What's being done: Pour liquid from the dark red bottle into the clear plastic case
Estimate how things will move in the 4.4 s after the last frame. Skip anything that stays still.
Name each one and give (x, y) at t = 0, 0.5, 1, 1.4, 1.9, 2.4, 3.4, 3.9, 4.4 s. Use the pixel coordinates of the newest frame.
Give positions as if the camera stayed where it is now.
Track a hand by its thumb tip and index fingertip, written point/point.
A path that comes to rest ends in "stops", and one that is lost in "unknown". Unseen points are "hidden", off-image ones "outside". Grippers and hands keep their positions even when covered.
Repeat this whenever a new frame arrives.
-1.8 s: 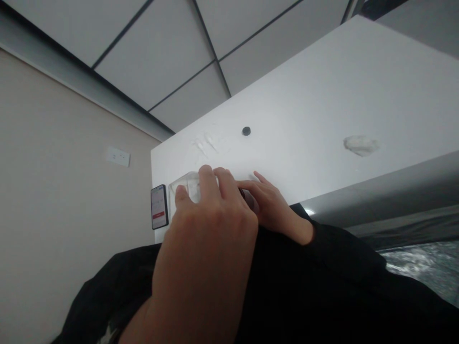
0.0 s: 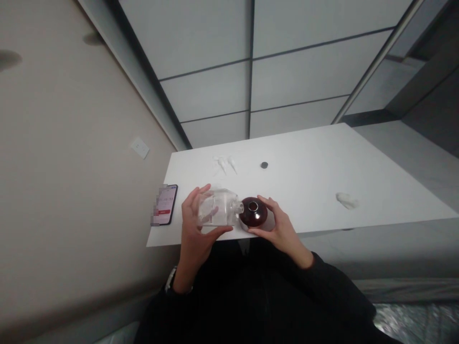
dark red bottle: (253, 212) (254, 212) (257, 213) (260, 214) (262, 215) (262, 216) (262, 216) (261, 214) (256, 213)
clear square plastic container: (218, 207) (234, 197) (246, 197) (258, 196) (270, 192) (279, 187) (286, 186) (275, 191) (253, 198)
left hand: (233, 224)/(200, 186) (242, 218)/(221, 174) (246, 219)/(237, 173) (253, 216)/(253, 172) (254, 205)/(268, 171) (256, 200)/(280, 171) (258, 197)/(290, 173) (256, 203)/(283, 173) (248, 212)/(249, 172)

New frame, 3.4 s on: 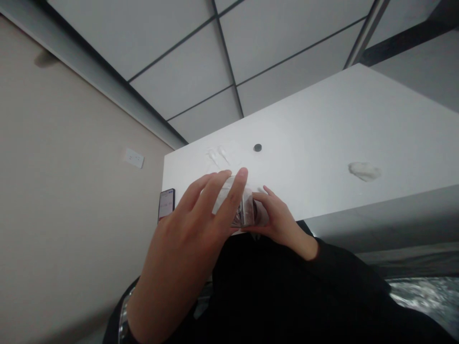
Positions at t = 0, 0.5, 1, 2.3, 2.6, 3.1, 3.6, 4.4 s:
dark red bottle: (255, 211) (255, 209) (248, 210) (317, 172) (315, 172) (322, 174) (309, 171) (287, 187)
clear square plastic container: (237, 204) (232, 206) (223, 207) (229, 189) stops
clear square plastic container: hidden hidden hidden hidden (207, 192) (212, 194) (214, 194) (242, 208)
left hand: (223, 210)/(255, 175) (228, 213)/(247, 175) (229, 217)/(216, 177) (231, 197)/(223, 178) (218, 199)/(195, 170) (215, 204)/(202, 188) (217, 204)/(204, 188) (246, 220)/(232, 203)
right hand: (240, 226)/(241, 195) (241, 226)/(242, 195) (242, 225)/(246, 192) (304, 187)/(334, 159) (321, 185)/(348, 164) (296, 187)/(334, 168) (292, 188)/(317, 172) (279, 201)/(288, 168)

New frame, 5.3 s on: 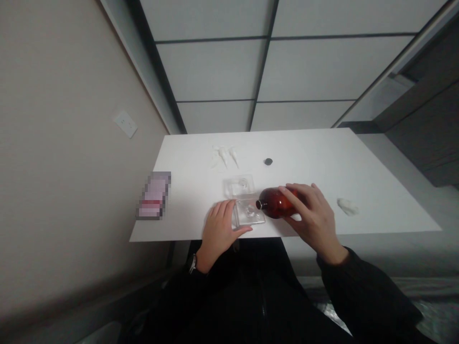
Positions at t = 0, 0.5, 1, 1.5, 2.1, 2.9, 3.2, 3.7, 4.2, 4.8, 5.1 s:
dark red bottle: (284, 203) (285, 201) (286, 200) (287, 200) (288, 199) (291, 198) (291, 197) (292, 197) (292, 196) stops
right hand: (284, 205)/(280, 186) (286, 203)/(278, 186) (287, 203)/(277, 187) (288, 203)/(277, 187) (288, 202)/(277, 187) (291, 201)/(279, 185) (291, 201)/(280, 185) (291, 201)/(280, 186) (292, 199)/(281, 185) stops

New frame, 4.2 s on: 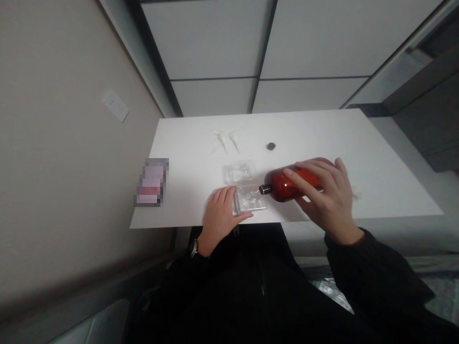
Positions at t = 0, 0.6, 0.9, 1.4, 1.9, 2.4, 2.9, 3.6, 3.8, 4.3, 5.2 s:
dark red bottle: (298, 180) (301, 179) (301, 178) (301, 178) (302, 177) (303, 176) (302, 177) (303, 177) (302, 177) (296, 181) (353, 193)
clear square plastic container: (250, 198) (249, 198) (249, 198) (249, 198) (250, 198) (250, 198) (250, 198) (250, 198) (250, 198) (250, 198) (210, 177)
left hand: (253, 214)/(238, 189) (252, 214)/(237, 189) (252, 213)/(237, 189) (252, 213)/(237, 189) (252, 212)/(238, 190) (252, 213)/(237, 189) (252, 213)/(238, 189) (253, 214)/(238, 189) (253, 214)/(238, 189) (253, 213)/(238, 189) (212, 187)/(204, 167)
right hand: (296, 184)/(287, 168) (297, 183)/(287, 168) (298, 183)/(288, 167) (299, 184)/(288, 169) (299, 184)/(287, 169) (301, 183)/(286, 170) (299, 183)/(287, 170) (300, 184)/(286, 170) (299, 183)/(285, 171) (293, 185)/(290, 162) (328, 204)/(366, 170)

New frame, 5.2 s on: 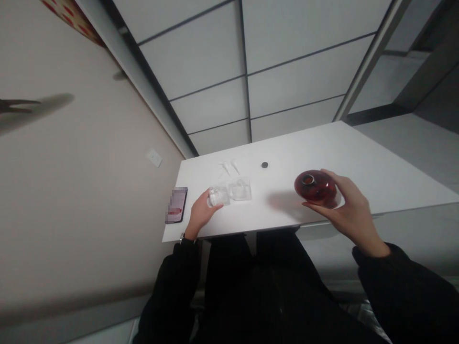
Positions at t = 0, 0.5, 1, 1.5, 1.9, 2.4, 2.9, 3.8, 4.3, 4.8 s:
dark red bottle: (316, 188) (319, 190) (294, 185) (281, 182) (278, 180) (278, 179) (278, 177) stops
clear square plastic container: (240, 190) (240, 190) (254, 200) stops
clear square plastic container: (219, 196) (225, 189) (238, 200) stops
left hand: (221, 204)/(214, 188) (235, 198)/(230, 172) (250, 208)/(244, 188) (251, 210)/(240, 186) stops
right hand: (303, 200)/(318, 169) (306, 200)/(321, 171) (288, 195)/(293, 170) (284, 188)/(273, 168) (283, 185)/(266, 169) (283, 184)/(264, 170) (283, 182)/(263, 169) (284, 181)/(263, 171) stops

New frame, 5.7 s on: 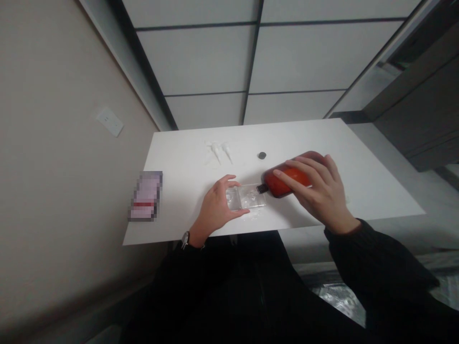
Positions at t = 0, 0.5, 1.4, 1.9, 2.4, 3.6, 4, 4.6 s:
dark red bottle: (294, 175) (294, 175) (294, 173) (294, 171) (293, 171) (283, 172) (278, 172) (270, 175)
left hand: (245, 211)/(237, 184) (244, 211)/(236, 184) (245, 211)/(236, 184) (244, 211)/(236, 185) (245, 211)/(236, 184) (201, 212)/(199, 189) (205, 209)/(200, 188) (209, 208)/(203, 188)
right hand: (295, 180)/(276, 170) (295, 179)/(274, 170) (298, 176)/(274, 168) (297, 176)/(273, 168) (298, 175)/(270, 169) (292, 178)/(260, 176) (286, 177)/(257, 178) (277, 173)/(252, 178)

